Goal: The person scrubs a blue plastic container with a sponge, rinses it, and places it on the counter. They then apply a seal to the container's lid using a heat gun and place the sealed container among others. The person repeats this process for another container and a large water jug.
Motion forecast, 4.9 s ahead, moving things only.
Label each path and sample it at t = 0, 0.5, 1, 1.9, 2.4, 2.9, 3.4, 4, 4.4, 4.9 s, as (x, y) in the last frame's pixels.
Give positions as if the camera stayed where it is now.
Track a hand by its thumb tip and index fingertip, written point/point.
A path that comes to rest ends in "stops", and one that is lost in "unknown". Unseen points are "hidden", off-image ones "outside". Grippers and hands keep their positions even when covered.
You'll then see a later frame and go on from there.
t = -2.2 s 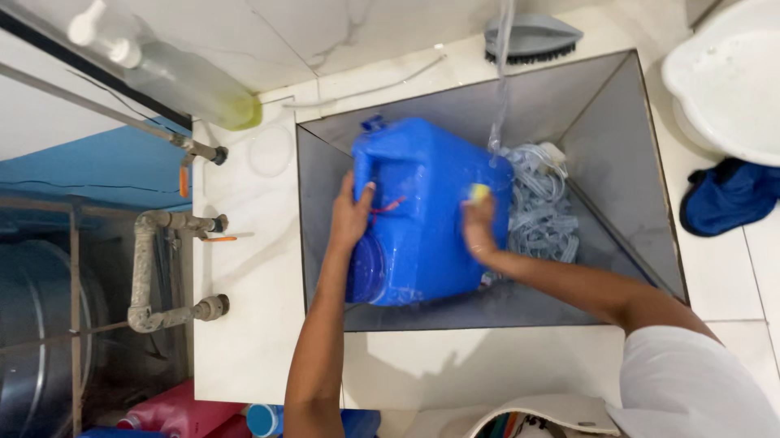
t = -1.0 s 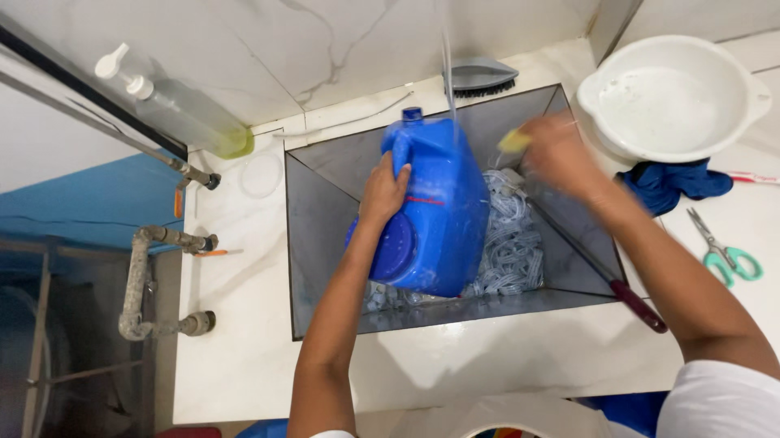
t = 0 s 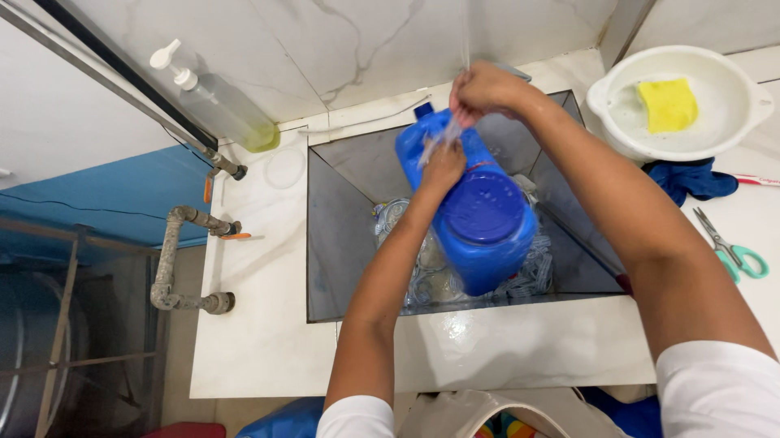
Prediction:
blue plastic jerrycan: (466, 207) (444, 212) (440, 216) (491, 198) (488, 205) (481, 212) (482, 215) (475, 228) (477, 228) (476, 210)
round dark blue lid: (484, 207) (453, 163) (423, 162) (547, 154) (527, 155) (532, 186) (531, 191) (445, 156) (436, 156) (459, 157)
left hand: (467, 142)/(453, 135) (420, 159)/(400, 180) (399, 194)/(385, 185) (505, 144)/(504, 121) (488, 177)/(479, 170) (483, 187)/(473, 181) (475, 188)/(469, 182) (468, 207)/(462, 201) (468, 208)/(464, 202) (486, 170)/(478, 132)
right hand: (459, 94)/(452, 104) (460, 94)/(455, 99) (467, 104)/(466, 110) (473, 85)/(475, 102) (493, 146)/(511, 115) (484, 157)/(499, 162) (506, 204)/(500, 146) (489, 104)/(477, 89) (483, 89)/(471, 105) (445, 113)/(442, 88)

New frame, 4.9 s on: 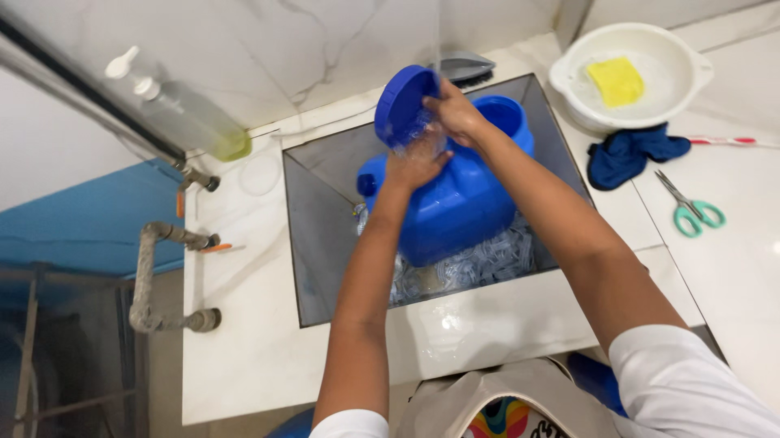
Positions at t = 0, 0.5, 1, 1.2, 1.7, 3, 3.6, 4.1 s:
blue plastic jerrycan: (453, 189) (444, 195) (444, 196) (434, 195) (438, 191) (335, 193) (367, 170) (446, 179)
round dark blue lid: (407, 107) (620, 195) (643, 214) stops
left hand: (459, 148)/(448, 112) (424, 165)/(406, 158) (428, 169)/(410, 170) (403, 175)/(391, 179) (413, 164)/(406, 158) (277, 193)/(260, 205) (330, 185)/(318, 175) (433, 154)/(418, 158)
right hand: (413, 95)/(408, 70) (608, 165)/(591, 160) (437, 85)/(431, 96) (428, 82)/(418, 97) (433, 85)/(424, 94) (423, 149)/(420, 150) (435, 83)/(433, 94) (437, 44)/(431, 59)

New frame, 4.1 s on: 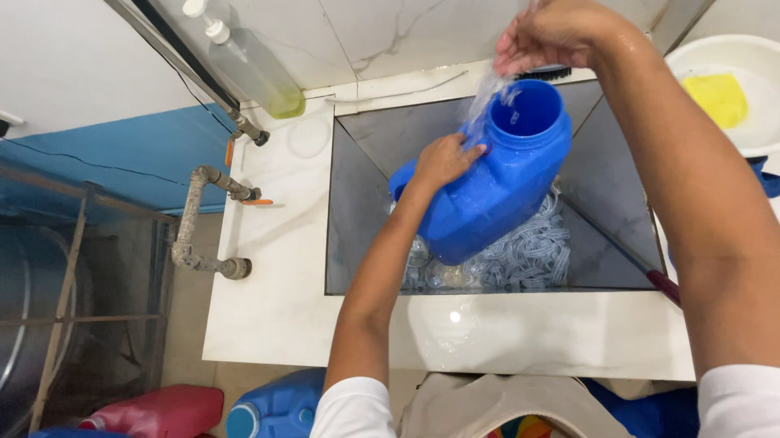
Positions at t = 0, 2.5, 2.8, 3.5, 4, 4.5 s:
blue plastic jerrycan: (490, 176) (377, 140) (409, 118) (510, 110) (549, 118) (533, 139)
orange valve lever: (258, 202) (258, 202) (258, 202) (258, 195) (222, 187) (215, 182)
left hand: (483, 149)/(465, 149) (226, 234)/(255, 221) (254, 203)/(277, 194) (252, 166)/(240, 172) (208, 171)/(210, 168) (228, 177)/(206, 170)
right hand: (513, 34)/(503, 48) (471, 19)/(497, 23) unknown

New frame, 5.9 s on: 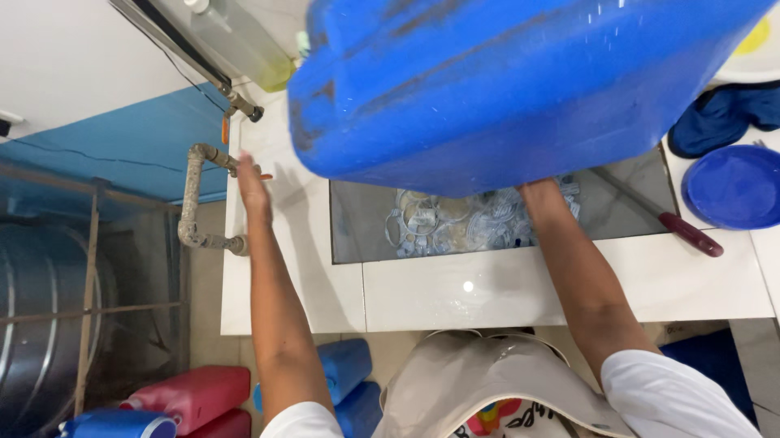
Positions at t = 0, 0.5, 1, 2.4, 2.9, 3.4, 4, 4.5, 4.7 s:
blue plastic jerrycan: (524, 85) (497, 72) (501, 65) outside outside outside outside outside outside
left hand: (255, 149)/(250, 145) (333, 100)/(330, 65) (400, 192)/(361, 138) (765, 177)/(752, 102) outside outside outside outside (734, 216)/(735, 215)
right hand: (519, 103)/(498, 106) (532, 89)/(508, 90) (564, 75)/(537, 72) outside unknown

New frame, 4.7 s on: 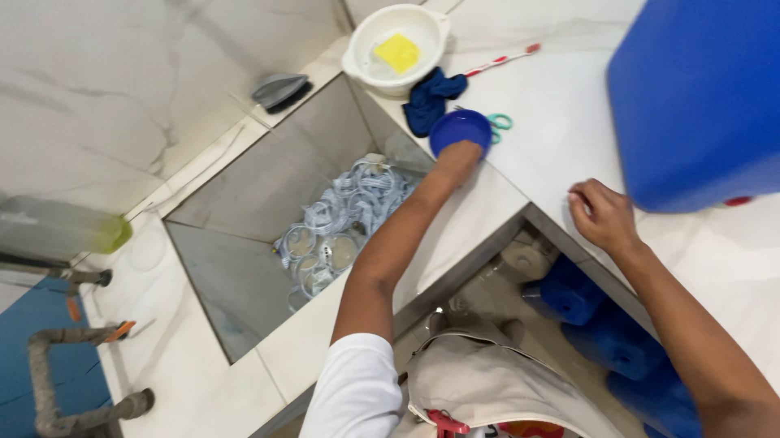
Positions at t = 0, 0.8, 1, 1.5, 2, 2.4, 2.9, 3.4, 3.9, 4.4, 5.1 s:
round dark blue lid: (459, 133) (265, 116) (327, 139) (368, 149) (369, 145) (276, 126) (443, 137) outside outside outside outside
left hand: (473, 155)/(475, 154) (283, 126)/(286, 123) (319, 132)/(322, 128) (360, 191)/(371, 172) (360, 190)/(368, 175) (284, 129)/(281, 125) (447, 139)/(444, 136) outside outside outside outside
right hand: (576, 195)/(577, 194) (472, 134)/(472, 133) (456, 133)/(456, 133) (409, 136)/(396, 134) (409, 130)/(399, 124) (447, 153)/(443, 141) (685, 245)/(670, 233) outside outside outside outside

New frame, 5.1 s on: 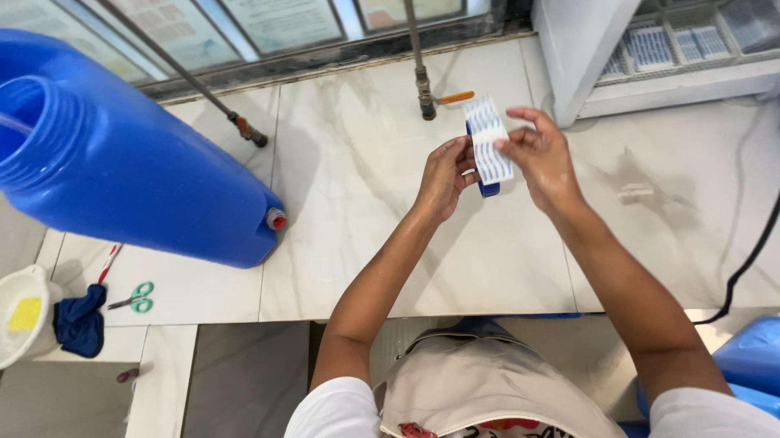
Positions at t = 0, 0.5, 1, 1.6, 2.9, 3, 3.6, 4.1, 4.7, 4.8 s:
round dark blue lid: (484, 164) (460, 164) (432, 127) (461, 139) (468, 143) (474, 143) (480, 134) (474, 116) (451, 109) (449, 109)
white seal band with blue print: (489, 141) (464, 156) (442, 146) (451, 131) (469, 140) (475, 141) (481, 131) (476, 113) (454, 107) (453, 105)
left hand: (463, 138)/(483, 141) (455, 149)/(461, 148) (405, 131)/(410, 127) (424, 140)/(434, 136) (457, 148)/(468, 144) (459, 150)/(472, 144) (468, 144)/(480, 138) (466, 121)/(476, 113) (446, 98)/(453, 102) (443, 95)/(450, 98)
right hand: (499, 139)/(511, 110) (478, 152)/(488, 143) (493, 172)/(477, 146) (492, 131)/(484, 99) (496, 114)/(482, 96) (499, 111)/(484, 92) (503, 109)/(485, 111) outside (676, 3)/outside outside

